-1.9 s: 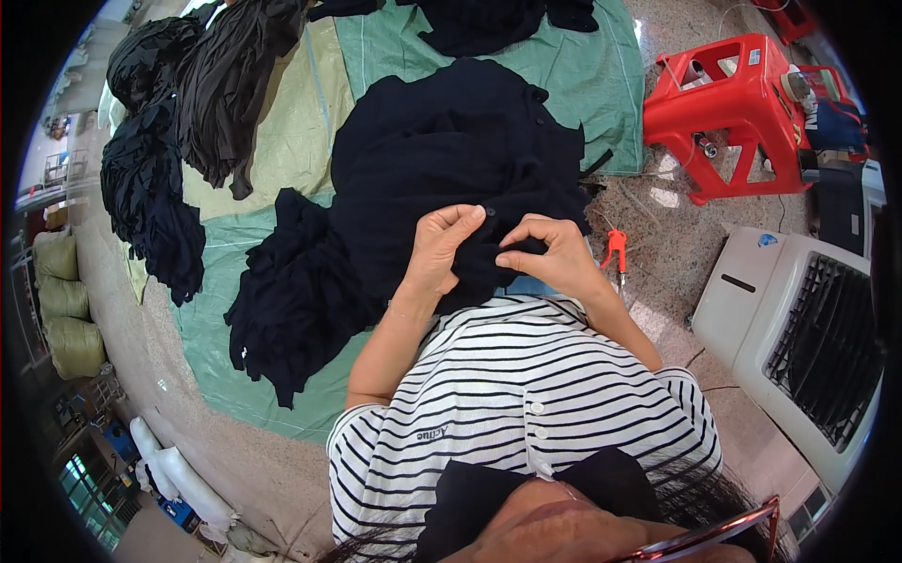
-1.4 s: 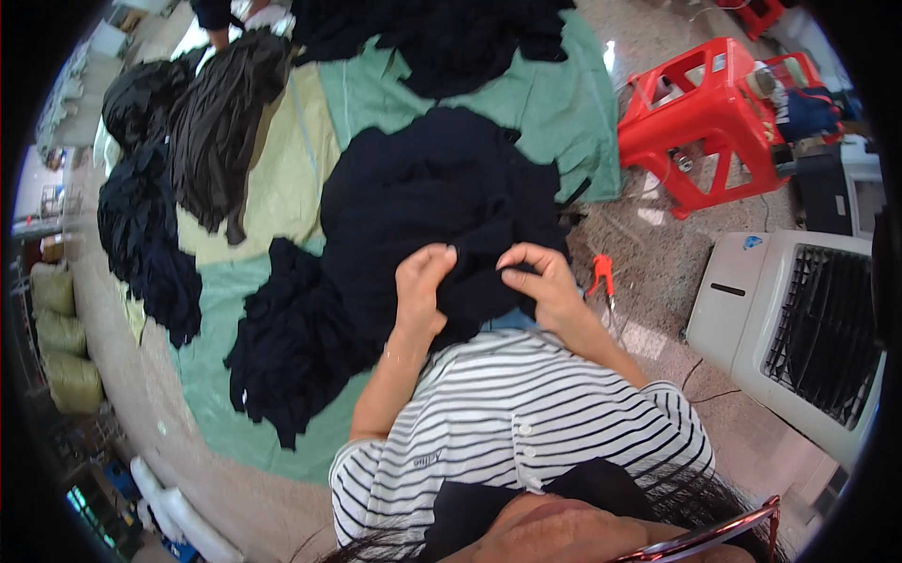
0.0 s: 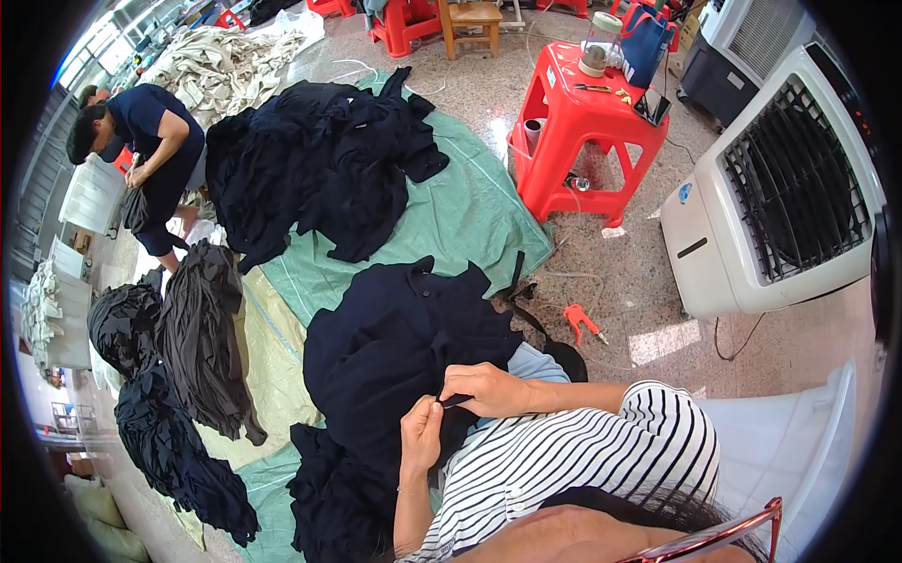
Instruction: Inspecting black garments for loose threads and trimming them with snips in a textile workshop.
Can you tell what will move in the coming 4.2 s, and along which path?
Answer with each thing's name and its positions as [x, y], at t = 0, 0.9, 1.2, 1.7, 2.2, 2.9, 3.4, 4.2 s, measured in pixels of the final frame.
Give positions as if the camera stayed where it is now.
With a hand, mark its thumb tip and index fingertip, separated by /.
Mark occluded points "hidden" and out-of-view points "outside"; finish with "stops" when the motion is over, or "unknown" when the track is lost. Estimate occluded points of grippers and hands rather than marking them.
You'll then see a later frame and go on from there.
dark navy buttoned garment: [402, 359] [401, 376] stops
left hand: [438, 401]/[443, 413] [459, 404]/[450, 398] [437, 398]/[450, 404] [431, 396]/[437, 397] [454, 398]/[457, 398] [456, 397]/[462, 398] [465, 408]/[468, 405] [437, 398]/[441, 398]

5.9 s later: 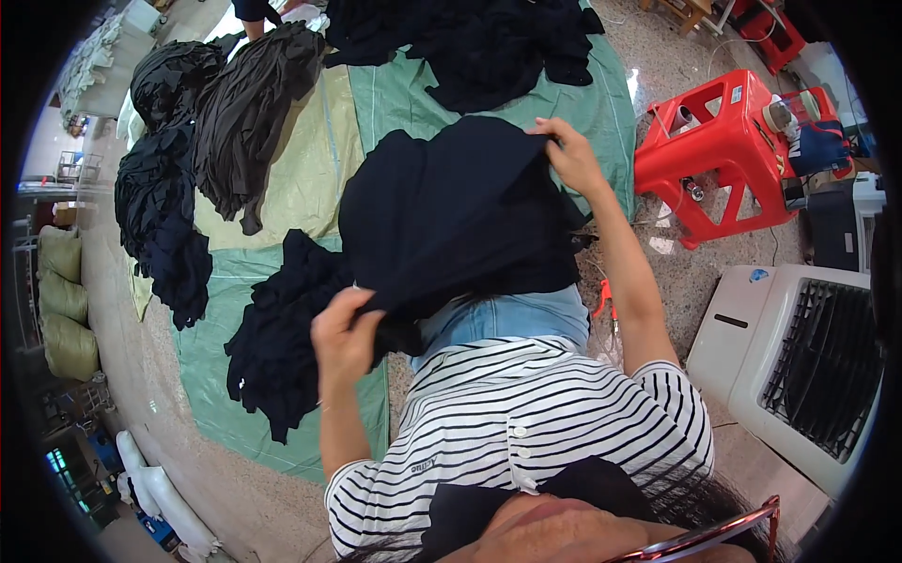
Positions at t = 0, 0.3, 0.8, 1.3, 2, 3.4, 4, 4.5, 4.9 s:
left hand: [372, 314]/[369, 298] [340, 293]/[315, 256] [452, 214]/[451, 211] [452, 220]/[448, 223] [471, 253]/[470, 262] [461, 271]/[464, 272] [476, 244]/[479, 258] [478, 251]/[483, 251] [475, 267]/[476, 272]
right hand: [541, 144]/[531, 136] [557, 192]/[559, 183] [492, 201]/[503, 194] [475, 263]/[483, 256] [486, 268]/[489, 257] [474, 266]/[479, 264] [458, 313]/[460, 298] [497, 281]/[499, 267] [495, 280]/[492, 266]

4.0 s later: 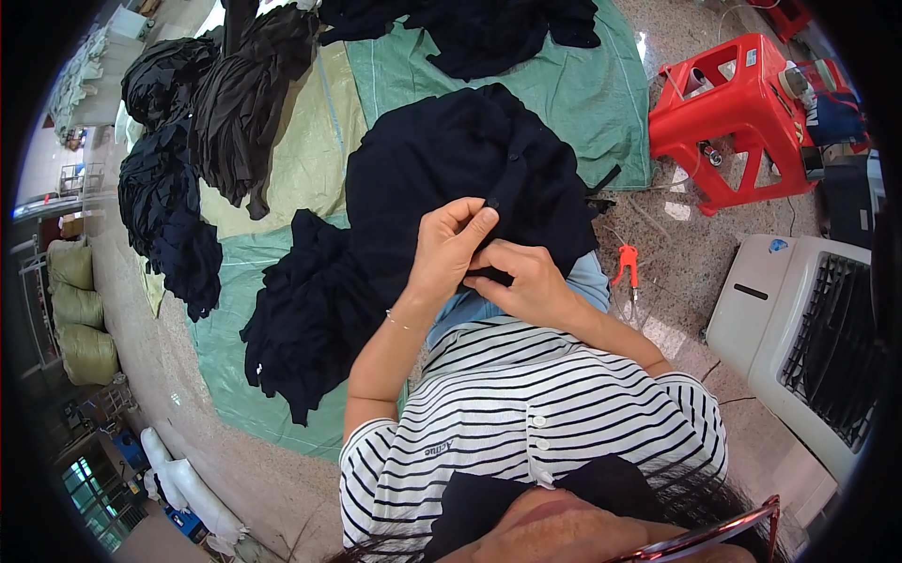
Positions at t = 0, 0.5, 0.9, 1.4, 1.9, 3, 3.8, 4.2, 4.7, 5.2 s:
left hand: [492, 211]/[496, 227] [494, 219]/[499, 219] [492, 236]/[493, 241] [497, 248]/[498, 235] [495, 246]/[497, 234] [476, 211]/[483, 236] [477, 196]/[479, 197] [502, 217]/[499, 221] [495, 226]/[493, 229] [496, 242]/[495, 248]
right hand: [475, 284]/[476, 269] [515, 251]/[517, 236] [512, 249]/[509, 234] [513, 248]/[507, 233] [514, 247]/[510, 233] [500, 257]/[500, 256] [516, 255]/[517, 247] [521, 254]/[520, 247] [516, 259]/[516, 253] [514, 258]/[514, 244]

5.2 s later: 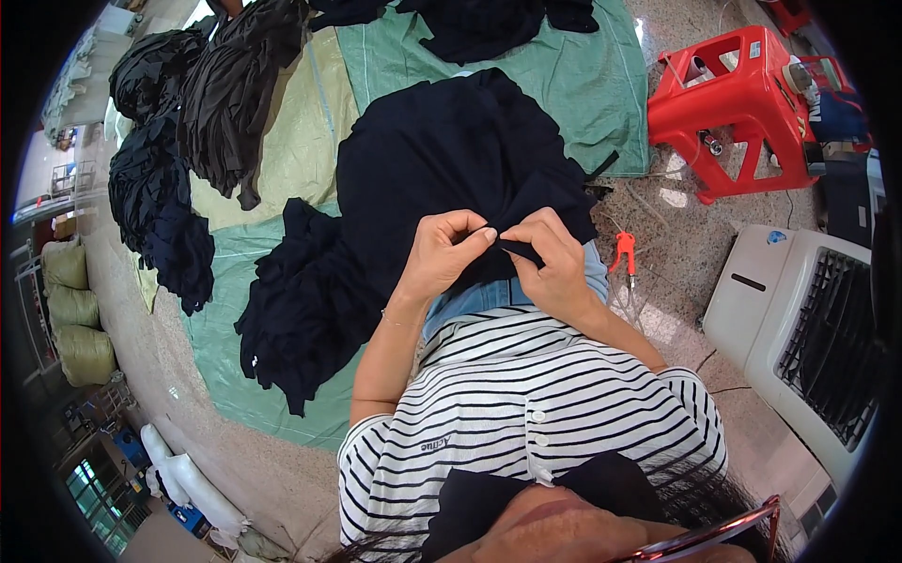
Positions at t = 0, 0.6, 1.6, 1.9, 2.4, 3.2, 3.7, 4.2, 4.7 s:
dark navy buttoned garment: [457, 175] [457, 175] [453, 173] [499, 228] [119, 282] hidden hidden hidden hidden
dark navy buttoned garment: hidden hidden hidden hidden [445, 189] [493, 177] [453, 186] [448, 172] [447, 174]
left hand: [493, 231]/[492, 237] [497, 246]/[488, 244] [483, 236]/[484, 239] [495, 298]/[502, 246] [96, 295]/[69, 312] [468, 214]/[471, 170] [362, 161]/[333, 139] [427, 177]/[427, 171] [444, 170]/[447, 173]
right hand: [512, 248]/[512, 234] [512, 252]/[507, 236] [491, 238]/[488, 214] [645, 323]/[646, 324] [567, 149]/[560, 134] [641, 140]/[644, 141] [517, 131]/[518, 114] [493, 163]/[474, 156] [483, 159]/[491, 149]

